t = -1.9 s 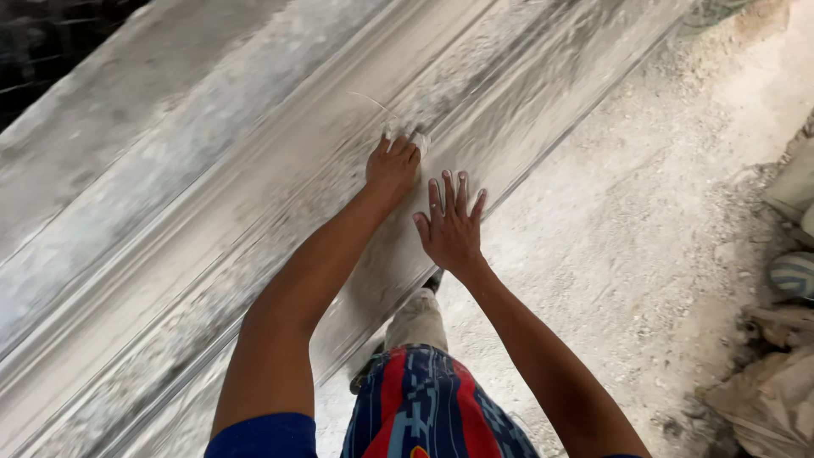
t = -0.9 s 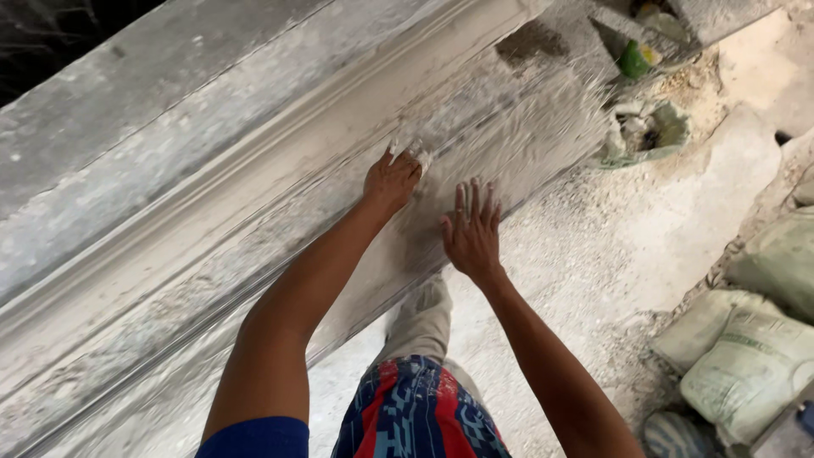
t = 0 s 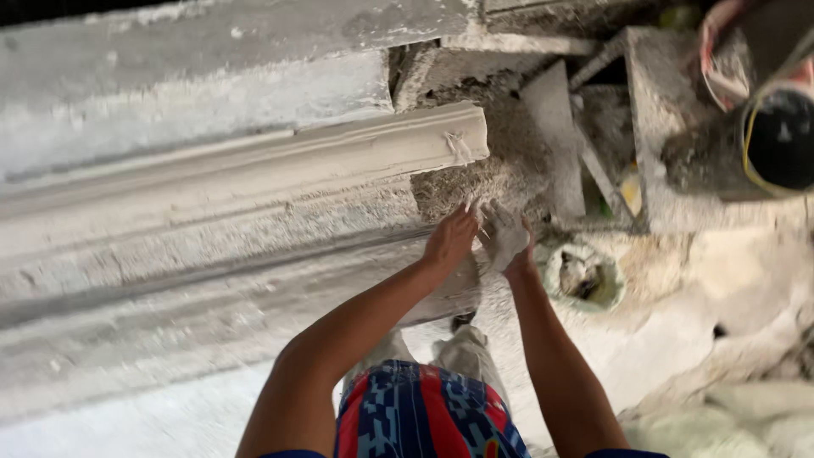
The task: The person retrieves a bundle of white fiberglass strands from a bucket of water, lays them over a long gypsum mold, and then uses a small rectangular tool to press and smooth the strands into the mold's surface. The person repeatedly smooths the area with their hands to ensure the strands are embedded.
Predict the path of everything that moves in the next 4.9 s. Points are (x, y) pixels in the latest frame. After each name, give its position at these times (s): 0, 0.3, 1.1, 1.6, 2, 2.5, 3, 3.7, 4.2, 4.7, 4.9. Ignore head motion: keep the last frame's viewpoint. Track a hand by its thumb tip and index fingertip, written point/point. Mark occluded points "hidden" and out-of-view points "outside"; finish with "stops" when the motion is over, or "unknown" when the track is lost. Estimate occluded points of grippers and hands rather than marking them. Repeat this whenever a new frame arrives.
left hand: (454, 228)/(471, 210) (454, 242)/(460, 230) (423, 268)/(419, 247) (463, 277)/(456, 243) (468, 251)/(463, 235) (428, 252)/(424, 243) (452, 271)/(436, 257) (451, 297)/(445, 279) (466, 314)/(462, 300) (437, 319)/(412, 309) (399, 323)/(373, 314)
right hand: (521, 207)/(487, 197) (517, 203)/(513, 188) (511, 166)/(507, 154) (448, 216)/(441, 212) (484, 235)/(472, 229) (447, 255)/(440, 240) (455, 251)/(446, 236) (462, 267)/(447, 253) (479, 288)/(459, 272) (424, 298)/(401, 272) (383, 306)/(357, 284)

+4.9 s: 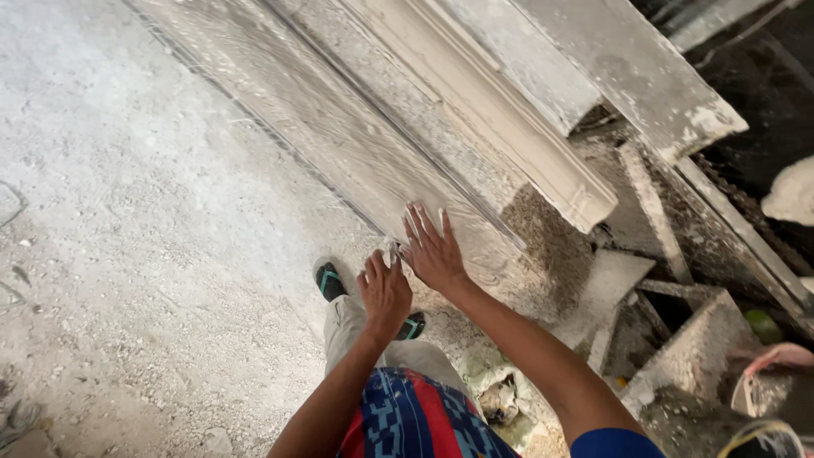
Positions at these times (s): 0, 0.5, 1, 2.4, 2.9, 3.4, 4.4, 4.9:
left hand: (400, 273)/(392, 245) (308, 176)/(302, 153) (187, 58)/(183, 40) outside outside outside outside outside
right hand: (403, 250)/(407, 216) (309, 157)/(310, 119) (186, 40)/outside outside outside outside outside outside

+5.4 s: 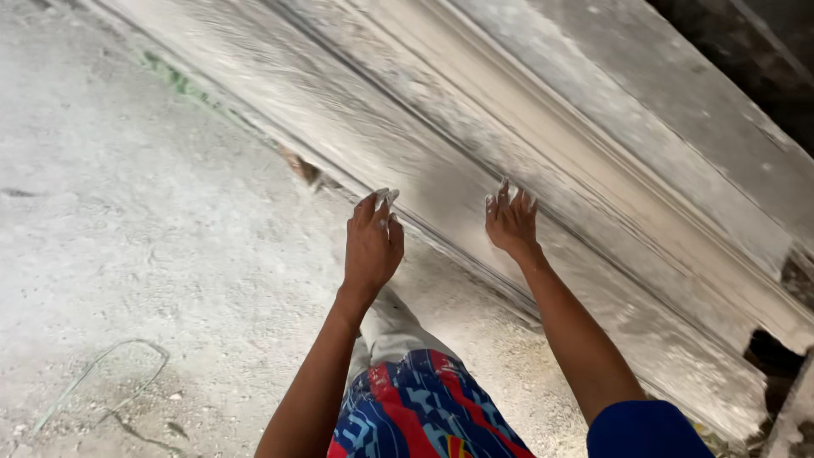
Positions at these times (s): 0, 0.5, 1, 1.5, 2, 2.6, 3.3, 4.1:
left hand: (392, 219)/(390, 190) (572, 324)/(571, 301) (643, 391)/(637, 366) (622, 408)/(614, 383) (534, 379)/(521, 359) (321, 282)/(301, 260) (37, 76)/(20, 65) outside
right hand: (490, 199)/(507, 180) (612, 302)/(627, 278) (696, 373)/(705, 346) (655, 389)/(656, 355) (554, 305)/(561, 270) (365, 165)/(365, 121) outside outside

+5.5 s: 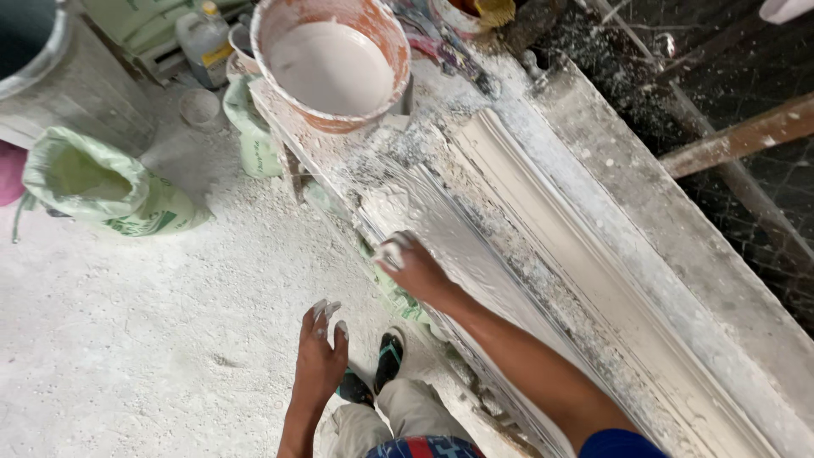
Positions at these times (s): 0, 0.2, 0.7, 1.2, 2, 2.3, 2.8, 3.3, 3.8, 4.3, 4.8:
left hand: (341, 325)/(336, 304) (318, 333)/(313, 314) (336, 319)/(328, 299) (365, 294)/(352, 272) (382, 214)/(386, 198) (329, 201)/(337, 196) (256, 217)/(255, 205) (394, 214)/(392, 198) (516, 282)/(523, 267) (664, 386)/(669, 368) (687, 435)/(681, 398)
right hand: (387, 261)/(389, 253) (393, 232)/(396, 207) (395, 209)/(400, 182) (372, 217)/(375, 186) (400, 199)/(393, 195) (380, 196)/(382, 190) (364, 183)/(363, 186) (476, 205)/(468, 207) (550, 348)/(554, 355) outside outside

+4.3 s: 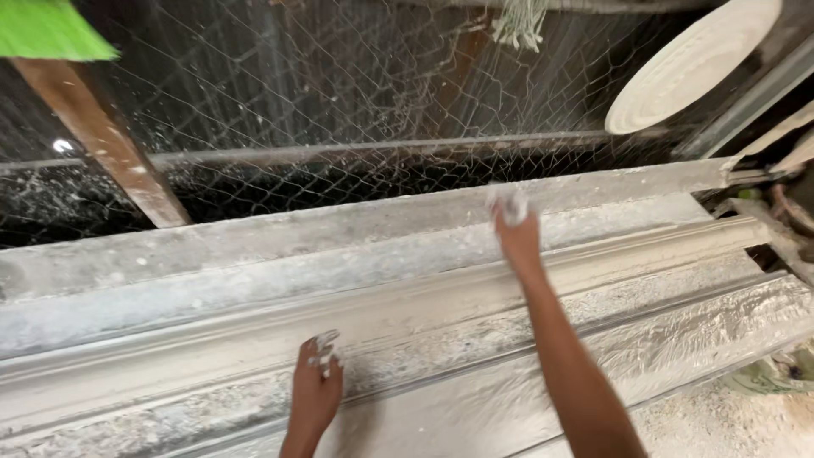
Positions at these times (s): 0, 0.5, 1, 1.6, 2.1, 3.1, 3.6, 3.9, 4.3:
short grey-green string: hidden hidden hidden outside (433, 163) outside outside outside outside
left hand: (334, 360)/(329, 340) (399, 353)/(377, 331) (415, 350)/(401, 326) (410, 353)/(392, 335) (376, 370)/(354, 353) outside outside outside outside
right hand: (495, 209)/(496, 203) (517, 47)/(520, 40) (524, 29)/(527, 18) outside (443, 170)/(441, 164) outside outside outside outside

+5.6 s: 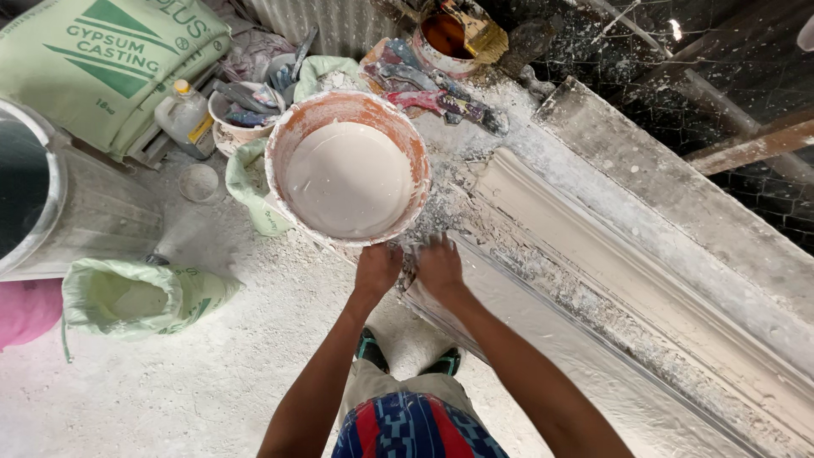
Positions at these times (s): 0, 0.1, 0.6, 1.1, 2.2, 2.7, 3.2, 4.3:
left hand: (404, 249)/(395, 252) (403, 248)/(393, 253) (402, 263)/(396, 248) (396, 306)/(407, 297) (460, 312)/(456, 295) (432, 291)/(430, 275) (434, 289)/(429, 269) (440, 296)/(436, 280)
right hand: (415, 257)/(420, 249) (425, 257)/(427, 249) (444, 276)/(449, 269) (444, 276)/(448, 265) (474, 279)/(470, 268) (450, 244)/(457, 238) (446, 236)/(451, 230) (471, 323)/(471, 296)

